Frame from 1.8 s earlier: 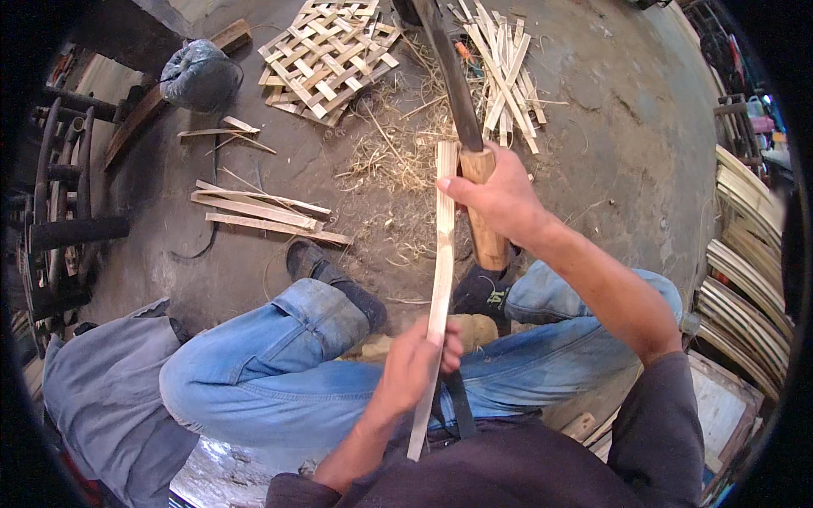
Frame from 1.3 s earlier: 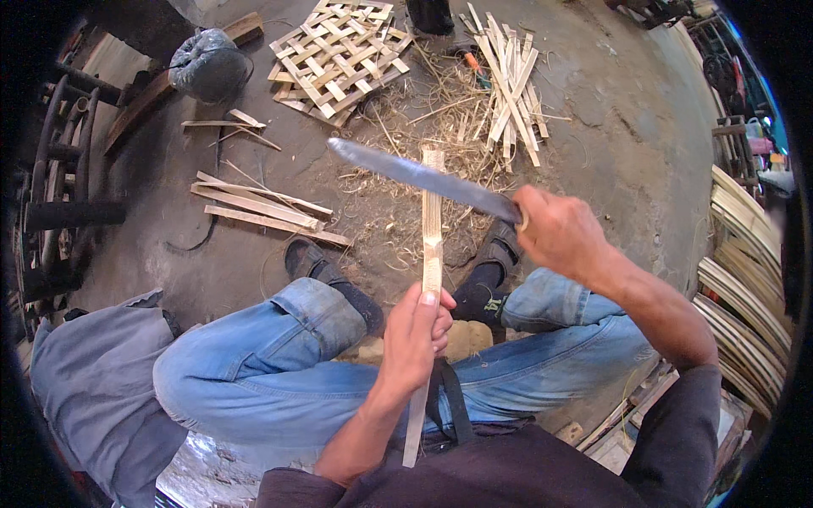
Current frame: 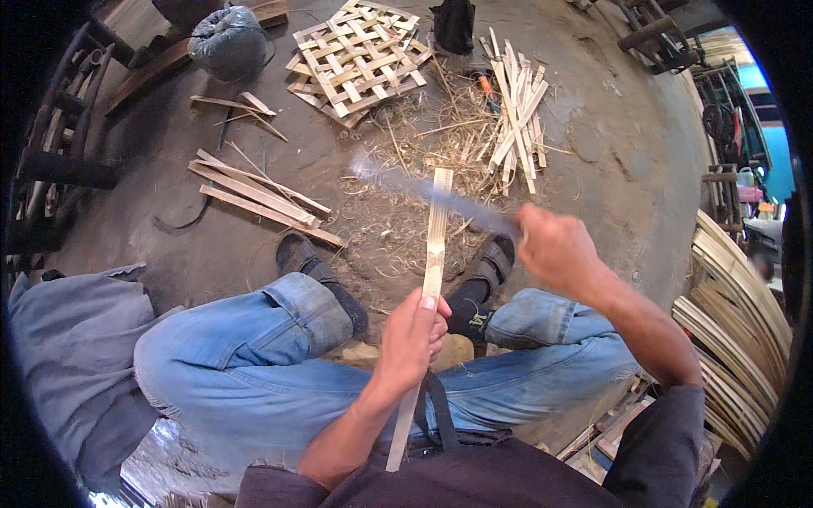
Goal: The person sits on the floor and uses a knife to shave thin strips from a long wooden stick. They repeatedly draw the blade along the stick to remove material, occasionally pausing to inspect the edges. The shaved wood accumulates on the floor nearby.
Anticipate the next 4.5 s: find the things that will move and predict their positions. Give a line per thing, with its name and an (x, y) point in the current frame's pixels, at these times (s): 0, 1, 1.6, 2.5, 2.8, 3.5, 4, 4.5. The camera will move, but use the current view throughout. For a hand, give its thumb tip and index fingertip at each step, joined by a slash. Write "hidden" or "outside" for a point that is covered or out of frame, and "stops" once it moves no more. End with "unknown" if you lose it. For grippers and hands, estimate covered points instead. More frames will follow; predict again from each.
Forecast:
long flat bamboo strip: (431, 295) (426, 276) (436, 291) (439, 288) (430, 291) (421, 304) (425, 308) (426, 309)
large knife with wooden handle: (480, 216) (442, 298) (504, 156) (508, 132) (482, 193) (438, 276) (427, 279) (456, 293)
left hand: (434, 298)/(445, 316) (431, 293)/(439, 277) (440, 302)/(445, 281) (448, 298)/(438, 284) (436, 297)/(431, 279) (422, 333)/(434, 327) (430, 326)/(439, 324) (430, 328)/(437, 328)
right hand: (526, 237)/(526, 225) (506, 269)/(505, 266) (537, 207)/(540, 200) (472, 176)/(482, 164) (483, 240)/(486, 217) (485, 295)/(489, 285) (474, 288)/(479, 280) (502, 278)/(504, 273)

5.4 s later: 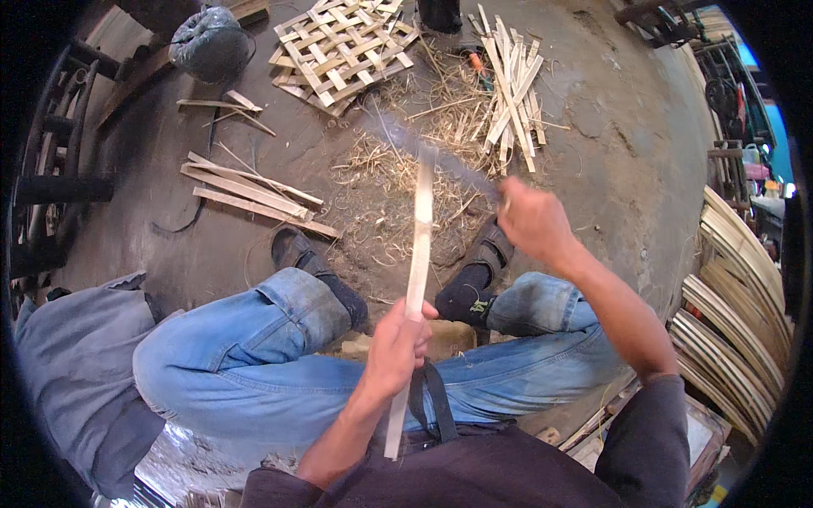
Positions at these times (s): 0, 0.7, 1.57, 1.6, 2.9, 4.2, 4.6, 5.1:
long flat bamboo strip: (415, 292) (310, 173) (375, 223) (376, 225) (417, 224) (396, 241) (400, 244) (393, 247)
large knife with wooden handle: (473, 178) (417, 193) (376, 276) (375, 279) (434, 231) (386, 285) stops
left hand: (420, 310)/(432, 310) (294, 220)/(288, 183) (298, 224)/(273, 199) (299, 225)/(274, 200) (407, 263)/(396, 242) (378, 306)/(311, 298) (383, 311)/(315, 304) (374, 318)/(309, 314)
right hand: (506, 205)/(509, 197) (401, 241)/(412, 229) (409, 334)/(412, 299) (408, 334)/(411, 300) (397, 247)/(400, 251) (420, 345)/(419, 314) (427, 321)/(424, 294) (431, 338)/(424, 308)

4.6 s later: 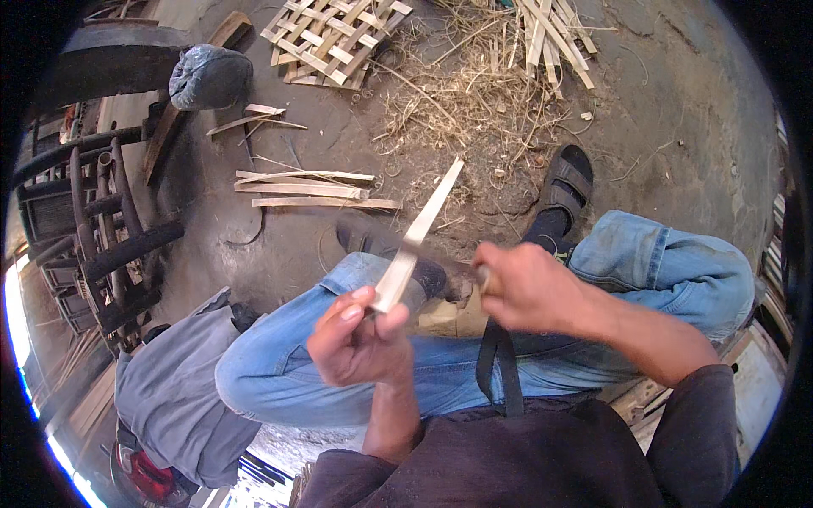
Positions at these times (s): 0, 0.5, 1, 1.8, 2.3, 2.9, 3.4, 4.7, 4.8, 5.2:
large knife with wooden handle: (438, 259) (435, 265) (443, 261) (454, 232) (424, 270) (427, 264) (432, 270) (419, 291) (417, 303) (420, 280)
left hand: (406, 315)/(338, 318) (399, 322)/(336, 327) (414, 325)/(339, 328) (389, 316)/(327, 326) (378, 316)/(319, 320) (379, 322)/(320, 326) (380, 324)/(318, 327) (375, 328)/(315, 328) (373, 333)/(316, 328) (366, 327)/(309, 330)
right hand: (484, 298)/(479, 267) (489, 318)/(480, 284) (487, 305)/(488, 278) (482, 295)/(484, 265) (482, 313)/(477, 280) (473, 310)/(469, 276) (480, 311)/(473, 278) (483, 331)/(484, 296) (480, 342)/(479, 308) (476, 335)/(475, 301)

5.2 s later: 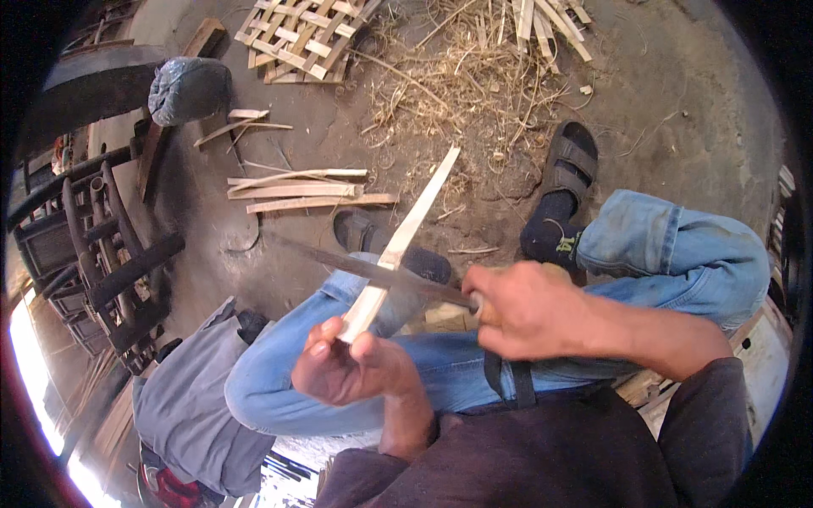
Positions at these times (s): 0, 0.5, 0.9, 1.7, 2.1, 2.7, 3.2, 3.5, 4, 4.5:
long flat bamboo strip: (396, 246) (396, 248) (398, 249) (411, 258) (397, 254) (397, 265) (385, 265) (390, 264) (357, 257) (353, 163)
large knife with wooden handle: (419, 286) (438, 243) (415, 306) (439, 269) (439, 247) (416, 297) (395, 335) (419, 274) (403, 172) (382, 123)
left hand: (362, 349)/(306, 352) (366, 354)/(316, 347) (385, 358)/(326, 354) (396, 354)/(334, 354) (380, 353)/(325, 351) (357, 374)/(311, 361) (343, 366)/(297, 359) (346, 364)/(297, 357) (287, 312)/(269, 309) (414, 264)/(415, 232)
right hand: (482, 341)/(479, 303) (485, 298)/(476, 265) (490, 321)/(480, 285) (486, 297)/(484, 267) (485, 297)/(477, 264) (480, 320)/(472, 285) (466, 352)/(467, 318) (468, 327)/(463, 290) (431, 234)/(439, 192) (356, 209)/(377, 184)

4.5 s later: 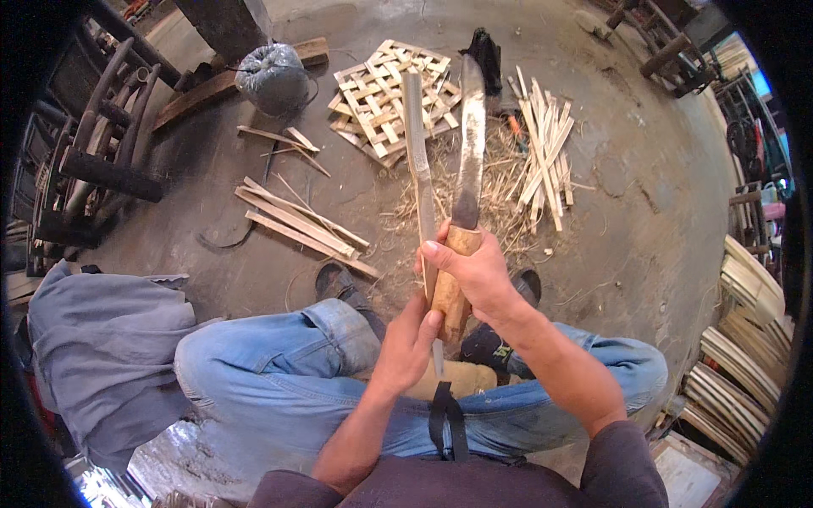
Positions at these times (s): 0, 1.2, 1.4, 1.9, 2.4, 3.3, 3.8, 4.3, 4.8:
long flat bamboo strip: (426, 222) (435, 307) (442, 310) (453, 328) (461, 331) (441, 325) (447, 324) (445, 331) (432, 322)
large knife with wooden handle: (466, 210) (449, 332) (449, 340) (472, 299) (524, 232) (466, 326) (463, 340) (487, 282) (508, 215)
left hand: (427, 306)/(425, 290) (431, 351)/(440, 364) (437, 348)/(444, 361) (451, 352)/(456, 365) (455, 368)/(458, 382) (436, 368)/(446, 359) (436, 382)/(446, 371) (425, 391)/(443, 391) (413, 396)/(432, 394)
right hand: (424, 248)/(436, 242) (493, 345)/(498, 333) (499, 335)/(503, 329) (513, 307)/(518, 299) (543, 273)/(543, 269) (506, 340)/(509, 330) (508, 327)/(512, 320) (525, 296)/(528, 292) (527, 260)/(529, 252)

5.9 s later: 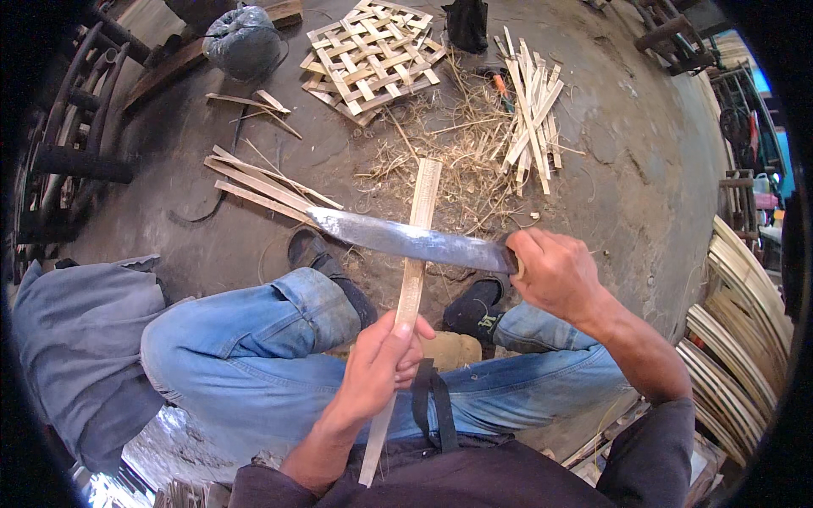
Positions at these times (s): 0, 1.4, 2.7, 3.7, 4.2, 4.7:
long flat bamboo strip: (409, 300) (399, 276) (389, 276) (392, 255) (397, 257) (395, 263)
large knife with wooden handle: (457, 250) (481, 178) (443, 309) (351, 310) (357, 316) (349, 314)
left hand: (405, 319)/(428, 332) (397, 272)/(410, 260) (318, 328)/(325, 312) (331, 318)/(314, 321) (349, 326)/(325, 311) (310, 334)/(266, 280)
right hand: (525, 246)/(523, 235) (519, 215)/(519, 199) (416, 310)/(434, 298) (390, 352)/(399, 332) (404, 357)/(411, 333) (398, 357)/(403, 328)

